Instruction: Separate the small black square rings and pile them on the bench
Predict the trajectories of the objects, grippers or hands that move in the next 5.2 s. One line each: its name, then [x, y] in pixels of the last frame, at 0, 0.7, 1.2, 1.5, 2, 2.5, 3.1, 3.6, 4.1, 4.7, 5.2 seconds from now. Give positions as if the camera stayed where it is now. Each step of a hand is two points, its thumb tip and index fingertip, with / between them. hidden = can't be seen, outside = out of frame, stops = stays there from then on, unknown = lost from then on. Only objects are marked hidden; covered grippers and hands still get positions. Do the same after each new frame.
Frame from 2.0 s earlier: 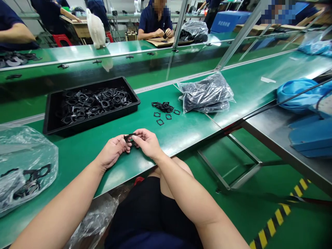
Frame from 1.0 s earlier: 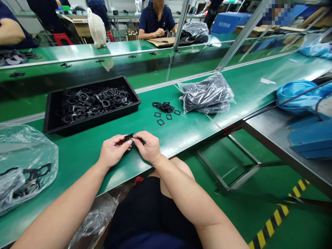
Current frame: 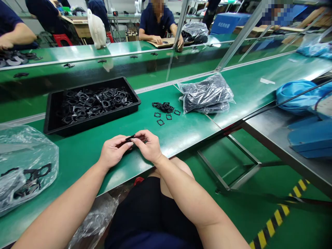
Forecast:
left hand: [132, 144]/[134, 142] [130, 140]/[127, 135] [132, 142]/[129, 137] [132, 143]/[130, 138] [132, 142]/[130, 139] [132, 143]/[128, 139] [131, 143]/[128, 140] [133, 144]/[131, 141] stops

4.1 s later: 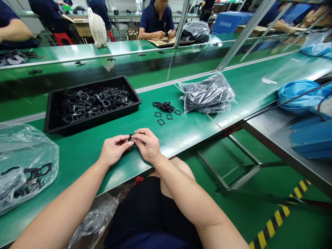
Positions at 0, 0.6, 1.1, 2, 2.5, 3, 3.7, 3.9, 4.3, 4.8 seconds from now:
left hand: [134, 143]/[132, 137] [134, 144]/[132, 138] [133, 145]/[133, 139] [131, 142]/[131, 142] [129, 138]/[124, 130] [130, 141]/[121, 137] [81, 104]/[68, 101] [79, 122]/[73, 119] [42, 159]/[35, 158] [45, 174]/[45, 163]
right hand: [134, 138]/[131, 138] [135, 139]/[131, 141] [134, 140]/[131, 141] [135, 137]/[137, 130] [134, 139]/[134, 133] [134, 141]/[132, 140] [135, 137]/[135, 136] [143, 132]/[142, 128] [159, 121]/[160, 119] [160, 118]/[160, 117]

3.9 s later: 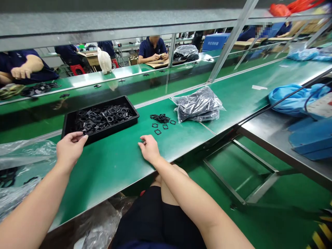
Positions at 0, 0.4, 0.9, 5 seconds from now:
large clear bag of black parts: [22, 176] [22, 176] [22, 176] outside
left hand: [88, 136]/[83, 134] [56, 169]/[51, 168] [58, 183]/[58, 173] outside
right hand: [141, 142]/[140, 138] [156, 131]/[157, 130] [156, 129]/[157, 128] [51, 190]/[56, 191]

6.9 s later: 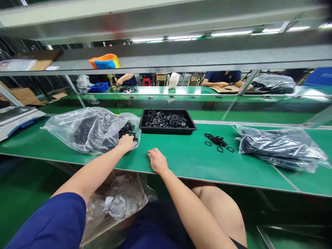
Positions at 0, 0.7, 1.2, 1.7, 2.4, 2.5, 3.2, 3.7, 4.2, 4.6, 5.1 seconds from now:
small black square ring: hidden [180, 156] [183, 148] [183, 140] stops
black plastic ring frame: hidden [135, 134] [172, 142] [179, 138] [181, 139] stops
left hand: [136, 142]/[134, 138] [135, 125]/[137, 127] [174, 143]/[176, 136] [180, 136]/[180, 135] [186, 142]/[183, 137] [185, 142]/[183, 137] [185, 141]/[183, 137] [187, 143]/[185, 138] [187, 142]/[185, 138] [186, 140]/[182, 135] [184, 136]/[181, 137]
right hand: [149, 153]/[147, 152] [183, 153]/[180, 152] [185, 146]/[183, 146] [185, 137]/[185, 136] stops

